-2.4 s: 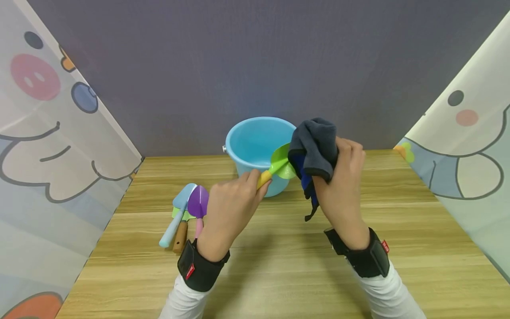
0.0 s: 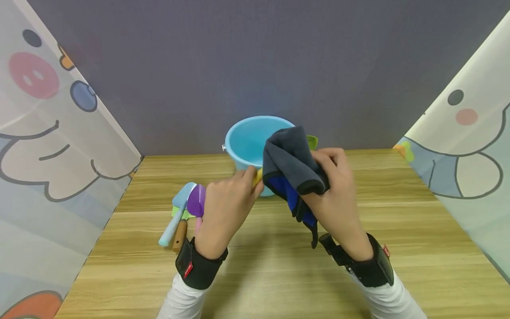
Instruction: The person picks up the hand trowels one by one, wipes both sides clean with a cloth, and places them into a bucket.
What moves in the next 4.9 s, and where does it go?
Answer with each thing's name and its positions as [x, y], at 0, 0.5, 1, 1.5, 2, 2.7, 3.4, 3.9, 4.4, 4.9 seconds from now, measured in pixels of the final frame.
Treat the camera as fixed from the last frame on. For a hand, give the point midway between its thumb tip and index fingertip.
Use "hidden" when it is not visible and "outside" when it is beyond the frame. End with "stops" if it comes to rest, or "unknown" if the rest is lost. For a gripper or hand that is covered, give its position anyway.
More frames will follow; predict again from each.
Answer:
green trowel with yellow handle: [259, 176] [311, 145] [313, 145] [316, 146] [264, 178] [267, 176] [274, 169] [275, 168] stops
gray and blue cloth: [291, 168] [286, 167] [288, 166] [290, 166] [293, 166] [299, 165] [309, 160] [314, 157] [320, 154] [331, 149]
right hand: [300, 167] [298, 169] [300, 168] [304, 165] [306, 164] [314, 162] [324, 157] [330, 153] [335, 150] [344, 143]

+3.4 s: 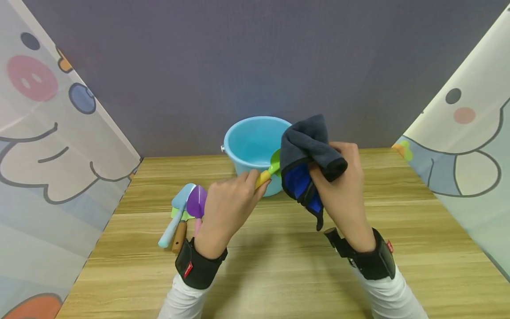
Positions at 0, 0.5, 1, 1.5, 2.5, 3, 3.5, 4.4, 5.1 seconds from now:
green trowel with yellow handle: [273, 169] [274, 168] [274, 167] [273, 165] [269, 158] [298, 142] [306, 142] [312, 142] [266, 170]
gray and blue cloth: [308, 159] [313, 157] [319, 154] [329, 149] [323, 153] [280, 170] [283, 167] [291, 169] [302, 163]
left hand: [260, 186] [260, 185] [258, 186] [254, 186] [251, 172] [245, 172] [250, 171] [254, 171] [260, 172]
right hand: [323, 157] [328, 153] [333, 149] [342, 143] [337, 152] [293, 171] [295, 168] [298, 162] [308, 152]

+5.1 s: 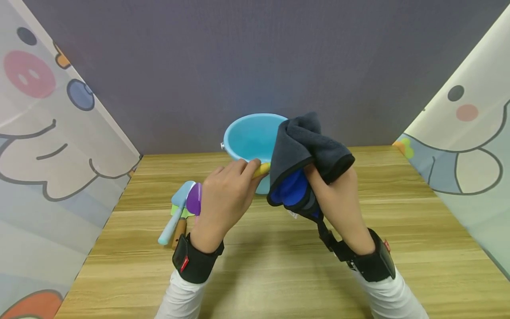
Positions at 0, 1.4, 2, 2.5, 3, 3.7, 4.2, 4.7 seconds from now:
green trowel with yellow handle: [266, 167] [273, 163] [272, 164] [275, 163] [274, 160] [273, 160] [314, 141] [316, 141]
gray and blue cloth: [303, 161] [310, 156] [308, 157] [320, 153] [327, 150] [318, 159] [292, 169] [292, 169]
right hand: [309, 150] [319, 145] [310, 141] [324, 134] [334, 133] [325, 145] [297, 160] [298, 163]

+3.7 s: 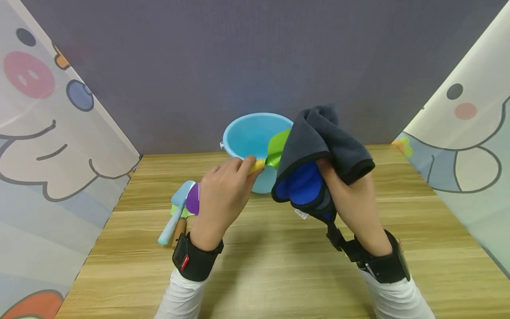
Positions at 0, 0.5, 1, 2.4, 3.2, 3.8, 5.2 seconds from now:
green trowel with yellow handle: [272, 159] [313, 141] [315, 140] [315, 141] [259, 171] [261, 171] [268, 164]
gray and blue cloth: [316, 158] [291, 168] [291, 168] [293, 168] [295, 167] [299, 165] [314, 158]
right hand: [324, 144] [296, 160] [297, 162] [297, 157] [300, 155] [303, 152] [316, 139]

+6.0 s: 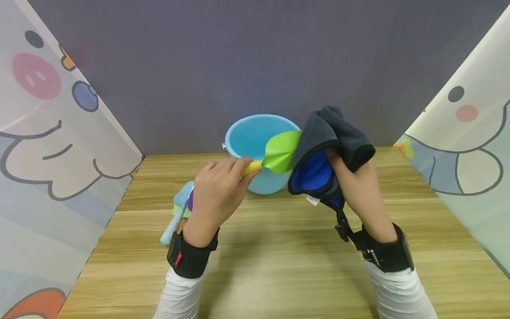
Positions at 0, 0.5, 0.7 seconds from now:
green trowel with yellow handle: [271, 161] [261, 146] [260, 138]
left hand: [252, 166] [242, 158] [240, 148]
right hand: [331, 131] [339, 128] [343, 128]

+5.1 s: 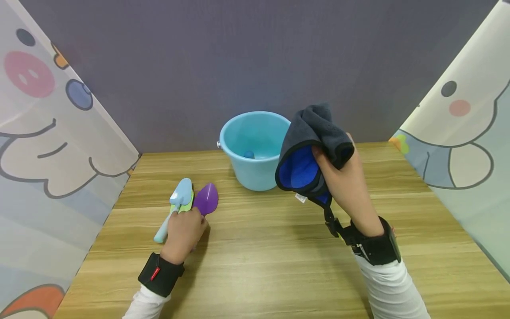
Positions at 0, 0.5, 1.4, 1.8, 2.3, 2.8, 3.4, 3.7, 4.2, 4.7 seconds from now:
gray and blue cloth: [310, 151] [310, 150] [313, 146] [304, 147] [296, 148] [274, 149] [263, 151] [263, 148] [271, 146] [275, 145]
purple trowel with pink handle: [203, 210] [202, 203] [225, 159] [252, 146] [266, 159] [301, 136] [289, 134] [288, 136] [290, 129] [297, 128]
left hand: [193, 226] [190, 218] [202, 181] [232, 167] [259, 172] [259, 182] [252, 186] [252, 185] [253, 180] [256, 176]
right hand: [320, 136] [320, 137] [322, 134] [317, 135] [312, 144] [281, 156] [260, 167] [267, 162] [281, 159] [283, 157]

